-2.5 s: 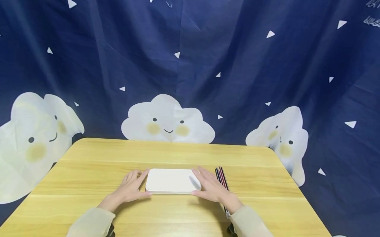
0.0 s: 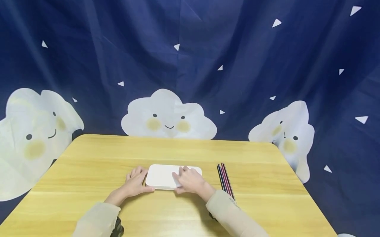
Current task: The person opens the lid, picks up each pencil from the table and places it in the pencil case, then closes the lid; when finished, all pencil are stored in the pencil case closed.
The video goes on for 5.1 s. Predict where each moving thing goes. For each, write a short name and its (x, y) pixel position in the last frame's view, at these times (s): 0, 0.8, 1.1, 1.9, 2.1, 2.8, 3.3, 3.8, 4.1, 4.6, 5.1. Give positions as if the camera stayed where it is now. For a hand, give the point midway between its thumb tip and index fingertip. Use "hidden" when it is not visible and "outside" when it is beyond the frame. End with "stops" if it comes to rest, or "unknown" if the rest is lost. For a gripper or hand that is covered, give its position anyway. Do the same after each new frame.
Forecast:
right hand: (173, 183) (171, 183) (172, 185) (175, 177) (176, 174) (176, 173) (176, 172) (178, 174) (177, 171) (180, 160) (197, 156)

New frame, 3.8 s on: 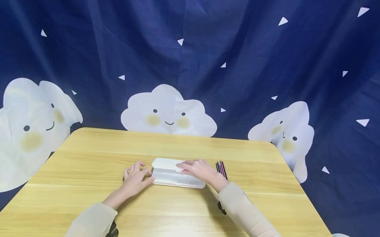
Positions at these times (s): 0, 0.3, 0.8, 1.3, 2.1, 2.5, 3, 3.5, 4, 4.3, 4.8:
white pencil case: (177, 174) (176, 175) (176, 173) (176, 168) stops
right hand: (178, 171) (177, 168) (180, 157) (197, 154) (196, 155) (196, 154) (195, 156) (198, 156) (215, 164) (223, 167) (228, 172)

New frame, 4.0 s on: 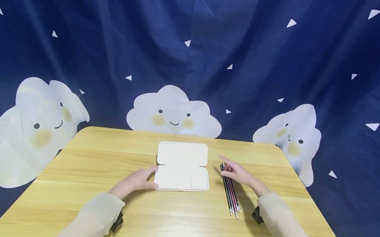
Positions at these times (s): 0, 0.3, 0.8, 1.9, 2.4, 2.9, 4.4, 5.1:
dark green pencil: hidden (234, 186) (234, 186) (238, 181) (239, 177) (232, 169) (191, 172) (182, 174)
right hand: (220, 165) (228, 168) (232, 174) (236, 175) (237, 175) (231, 169) (193, 175) (185, 176)

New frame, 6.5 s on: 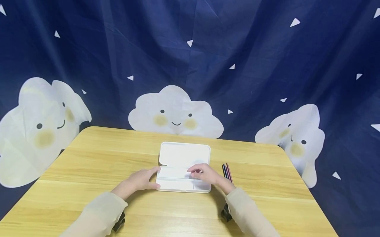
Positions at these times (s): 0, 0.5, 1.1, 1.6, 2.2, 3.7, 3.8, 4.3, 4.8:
red striped pencil: (234, 189) (234, 189) (234, 189) (234, 189) (234, 189) (240, 179) (240, 179) (240, 175) (234, 171)
right hand: (189, 174) (201, 171) (217, 170) (225, 174) (231, 177) (238, 178) (238, 179) (237, 175) (232, 171)

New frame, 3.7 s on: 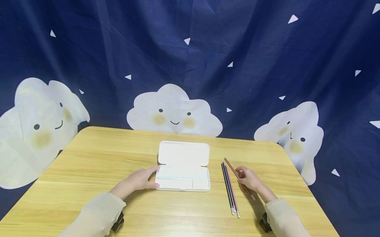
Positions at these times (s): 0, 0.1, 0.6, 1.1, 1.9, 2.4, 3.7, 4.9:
red striped pencil: (239, 178) (239, 178) (239, 174) (233, 170) (220, 165) (206, 166) (182, 173) (182, 177)
right hand: (237, 177) (237, 177) (237, 174) (231, 170) (218, 166) (206, 168) (183, 174) (201, 168)

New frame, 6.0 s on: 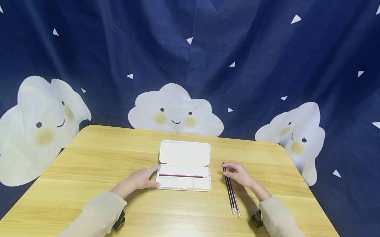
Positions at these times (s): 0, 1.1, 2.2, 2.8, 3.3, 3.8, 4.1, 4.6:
red striped pencil: (233, 190) (233, 186) (239, 179) (234, 167) (219, 167) (201, 168) (194, 169) (185, 170)
right hand: (223, 171) (229, 177) (236, 177) (232, 168) (217, 169) (202, 170) (194, 171) (186, 172)

